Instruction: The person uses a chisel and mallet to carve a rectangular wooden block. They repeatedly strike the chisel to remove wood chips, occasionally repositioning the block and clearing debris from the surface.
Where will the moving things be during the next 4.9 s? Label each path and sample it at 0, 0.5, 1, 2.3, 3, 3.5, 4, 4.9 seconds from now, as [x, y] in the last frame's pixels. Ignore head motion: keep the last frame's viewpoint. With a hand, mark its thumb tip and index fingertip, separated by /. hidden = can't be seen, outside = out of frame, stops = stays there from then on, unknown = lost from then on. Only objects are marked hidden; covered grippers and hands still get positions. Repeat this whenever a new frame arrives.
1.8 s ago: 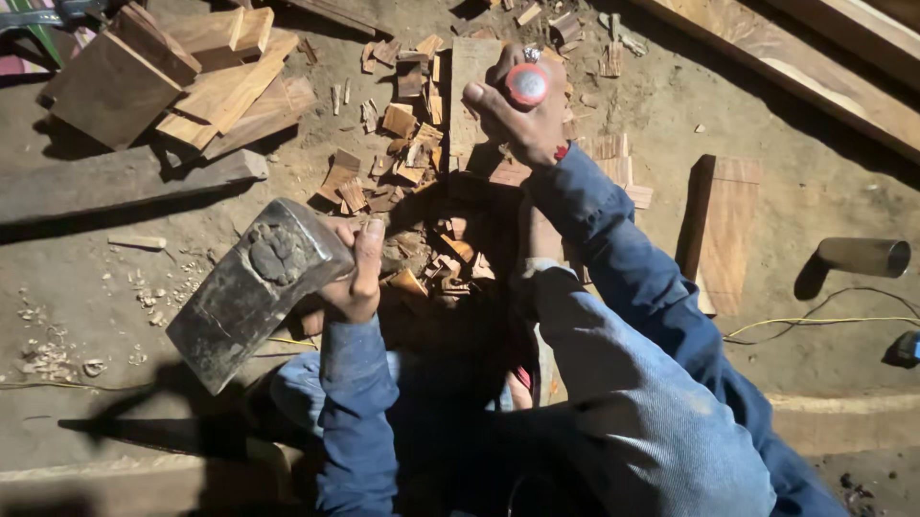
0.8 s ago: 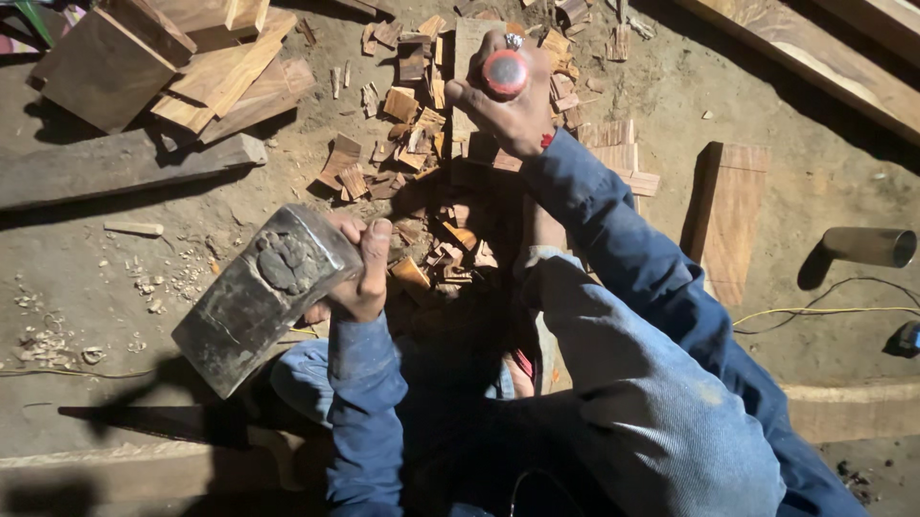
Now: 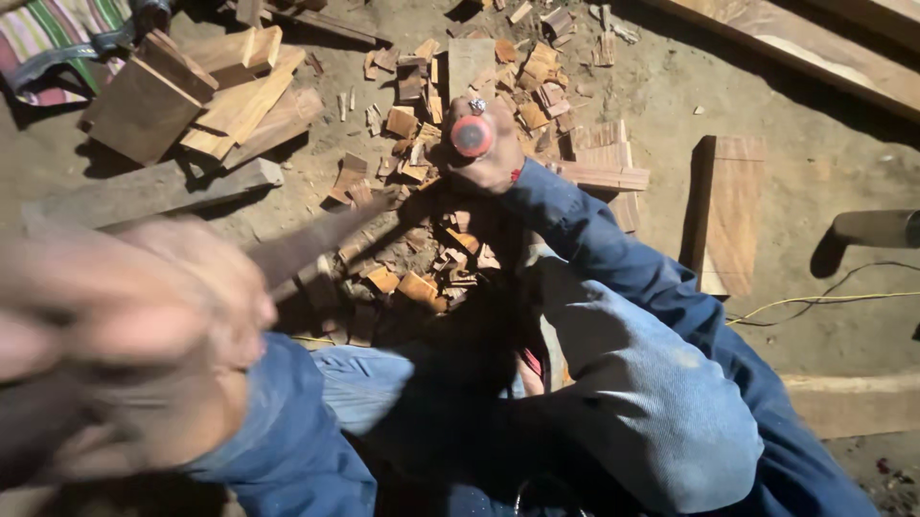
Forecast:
steel adze with dark wooden handle: [144, 345] [134, 230] [358, 180] [305, 255] [306, 300] [337, 312] [396, 219] [375, 195]
red-handled chisel: [471, 136] [463, 130] [451, 150] [468, 164] [561, 107] [517, 145] [508, 151] [492, 161]
left hand: [225, 321]/[180, 296] [312, 260]/[300, 236] [399, 221]/[372, 238] [397, 248]/[382, 225] [401, 302]/[378, 262] [439, 260]/[391, 220] [494, 253]/[444, 181] [478, 217]/[437, 157]
right hand: [464, 126]/[463, 125] [430, 157]/[441, 123] [425, 169]/[413, 121] [450, 180]/[454, 166] [514, 111]/[534, 117] [482, 158]/[503, 144] [492, 218]/[500, 186] [485, 227]/[475, 177]

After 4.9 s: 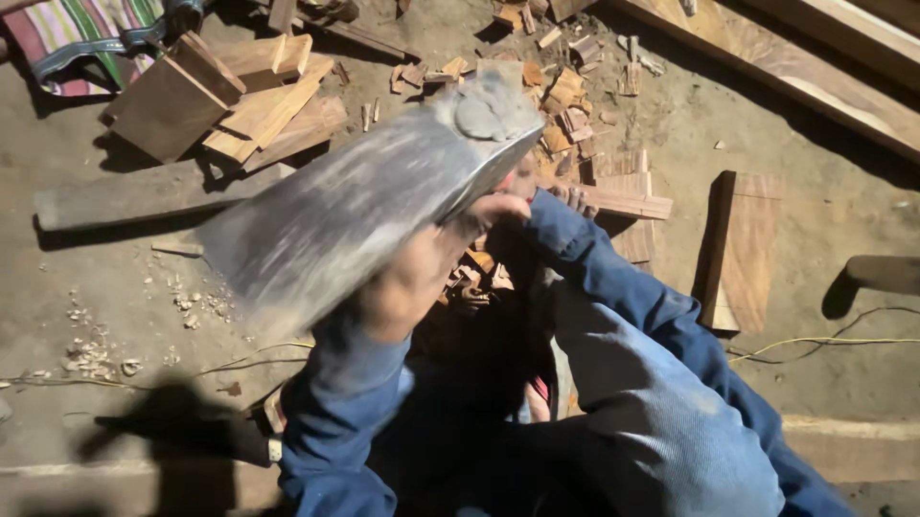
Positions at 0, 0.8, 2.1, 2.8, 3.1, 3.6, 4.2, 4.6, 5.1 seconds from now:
steel adze with dark wooden handle: [391, 208] [417, 189] [377, 238] [452, 198] [441, 252] [456, 227] [366, 286] [312, 318] [318, 319]
red-handled chisel: [505, 181] [502, 169] [548, 134] [537, 192] [539, 177] [545, 145] [555, 93] [545, 100] [517, 96]
left hand: [492, 237]/[455, 174] [497, 195]/[464, 143] [481, 239]/[444, 193] [544, 222]/[511, 166] [539, 234]/[503, 171] [527, 220]/[498, 170] [459, 270]/[408, 233] [415, 267]/[389, 256] [419, 264]/[394, 255]
right hand: [493, 246]/[487, 196] [465, 214]/[457, 139] [494, 163]/[514, 155] [510, 219]/[527, 204] [524, 242]/[537, 224] [515, 233]/[518, 212] [556, 112]/[550, 80] [497, 105]/[520, 98] [475, 107]/[502, 108]

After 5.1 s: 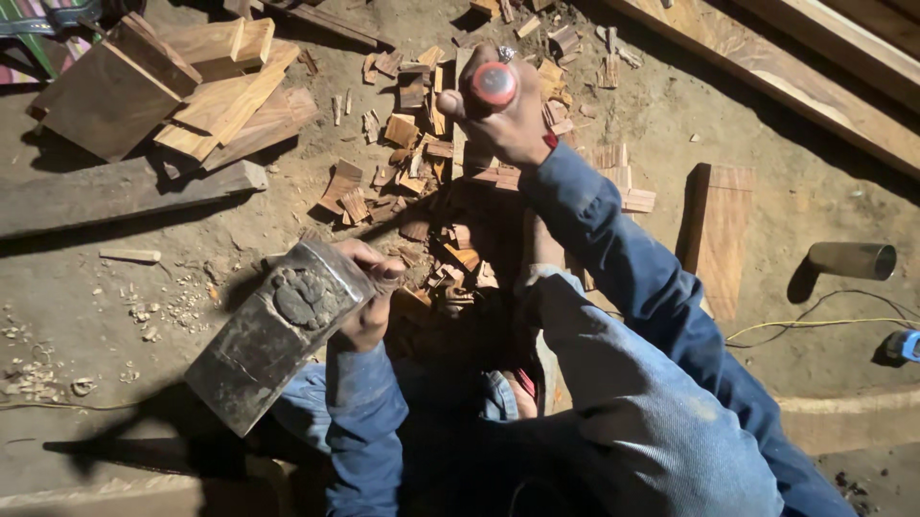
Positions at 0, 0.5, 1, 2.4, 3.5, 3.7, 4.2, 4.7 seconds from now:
steel adze with dark wooden handle: [292, 323] [174, 364] [379, 158] [260, 299] [276, 294] [279, 291] [291, 291] [78, 352]
red-handled chisel: [493, 86] [481, 110] [468, 120] [511, 93] [538, 96] [523, 102] [530, 101] [476, 127]
left hand: [396, 261]/[370, 253] [331, 294]/[295, 259] [396, 221]/[383, 203] [366, 236]/[339, 250] [384, 234]/[357, 242] [388, 229]/[365, 241] [387, 244]/[330, 220] [205, 314]/[196, 273]
right hand: [450, 97]/[477, 98] [432, 123]/[456, 111] [433, 157]/[436, 111] [460, 95]/[485, 101] [482, 96]/[510, 104] [468, 107]/[497, 110] [471, 106]/[504, 108] [434, 143]/[463, 129]

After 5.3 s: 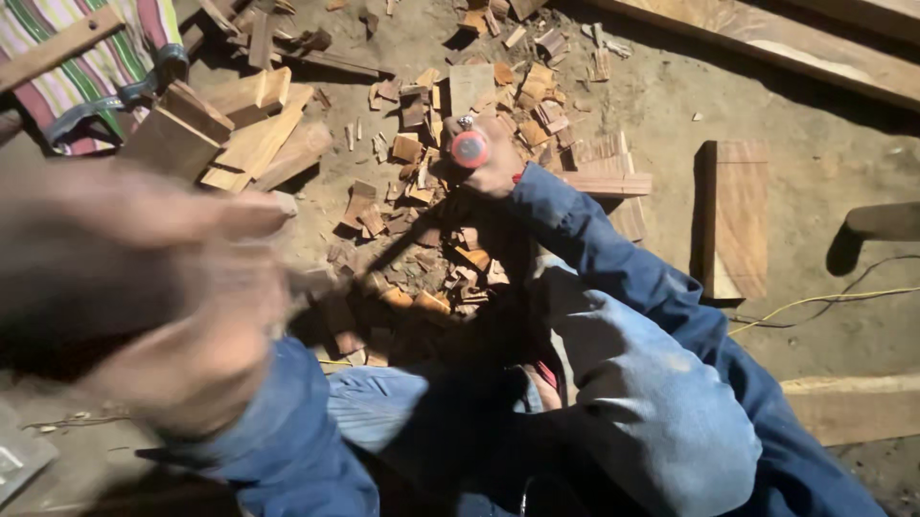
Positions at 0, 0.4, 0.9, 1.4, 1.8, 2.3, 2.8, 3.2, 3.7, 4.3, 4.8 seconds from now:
steel adze with dark wooden handle: [101, 294] [334, 153] [409, 199] [296, 321] [291, 352] [278, 334] [343, 189] [404, 169] [424, 167] [386, 224] [406, 255]
red-handled chisel: [470, 148] [453, 168] [474, 173] [462, 96] [456, 124] [488, 153] [486, 167] [482, 167] [507, 159] [503, 183] [517, 146]
left hand: [248, 244]/[257, 205] [383, 212]/[368, 209] [417, 237]/[411, 235] [375, 245]/[349, 254] [356, 275]/[330, 286] [318, 264]/[327, 257] [422, 226]/[405, 197] [430, 221]/[417, 213] [452, 213]/[437, 203] [428, 224]/[409, 195] [434, 247]/[427, 219]
right hand: [445, 171]/[444, 138] [443, 189]/[436, 147] [440, 180]/[446, 159] [412, 130]/[435, 123] [411, 147]/[438, 136] [459, 175]/[480, 154] [467, 192]/[456, 142] [471, 199]/[459, 123] [482, 188]/[456, 126] [469, 210]/[448, 146] [466, 208]/[452, 164]

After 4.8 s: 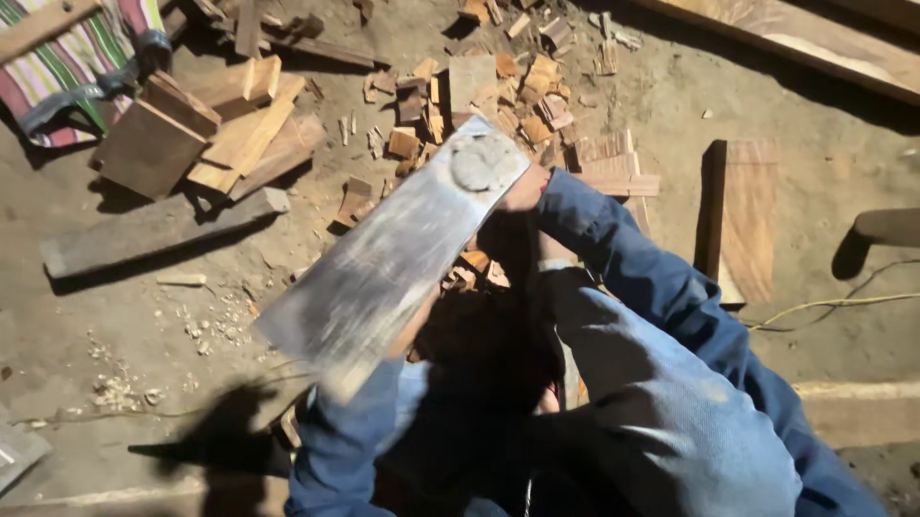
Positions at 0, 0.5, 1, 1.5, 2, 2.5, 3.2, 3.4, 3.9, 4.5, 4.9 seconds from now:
steel adze with dark wooden handle: [402, 251] [372, 245] [354, 276] [410, 204] [417, 213] [442, 290] [448, 311] [434, 289] [466, 201] [467, 174] [478, 188]
red-handled chisel: [516, 140] [534, 92] [523, 132] [524, 113] [525, 99] [558, 85] stops
reddish notched wooden block: [572, 184] [572, 184] [572, 184] [572, 184] [572, 184] [560, 184] [573, 164] [574, 172] stops
left hand: [432, 244]/[425, 215] [433, 261]/[410, 232] [431, 282]/[414, 254] [430, 241]/[413, 233] [444, 251]/[420, 246] [463, 309]/[449, 305] [461, 349]/[438, 341] [446, 334]/[436, 330] [471, 248]/[480, 249] [469, 227]/[474, 220] [475, 219]/[481, 228]
right hand: [464, 201]/[450, 156] [480, 110]/[501, 107] [481, 149]/[502, 140] [453, 173]/[439, 149] [515, 82]/[518, 86] [529, 155]/[546, 118] [561, 145]/[549, 126] [551, 157]/[545, 138] [560, 163]/[556, 149] [562, 166]/[553, 137] [560, 166]/[555, 135]

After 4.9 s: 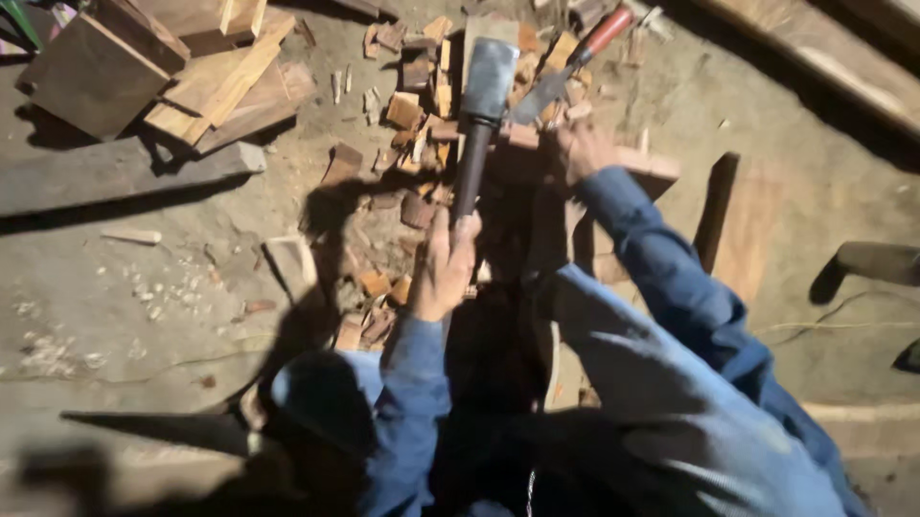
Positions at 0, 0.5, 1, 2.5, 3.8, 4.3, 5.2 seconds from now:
steel adze with dark wooden handle: [473, 165] [472, 165] [466, 136] [431, 96] [468, 167] [487, 135] [484, 157]
left hand: [467, 199]/[470, 207] [466, 204]/[473, 213] [455, 204]/[465, 222] [419, 209]/[428, 223] [463, 219]/[469, 228] [482, 191]/[483, 189] [471, 199]/[475, 223]
right hand: [552, 149]/[551, 116] [549, 155]/[555, 129] [553, 150]/[551, 121] [550, 164]/[553, 118] [545, 169]/[557, 124] [555, 158]/[558, 120] [555, 157]/[557, 123]

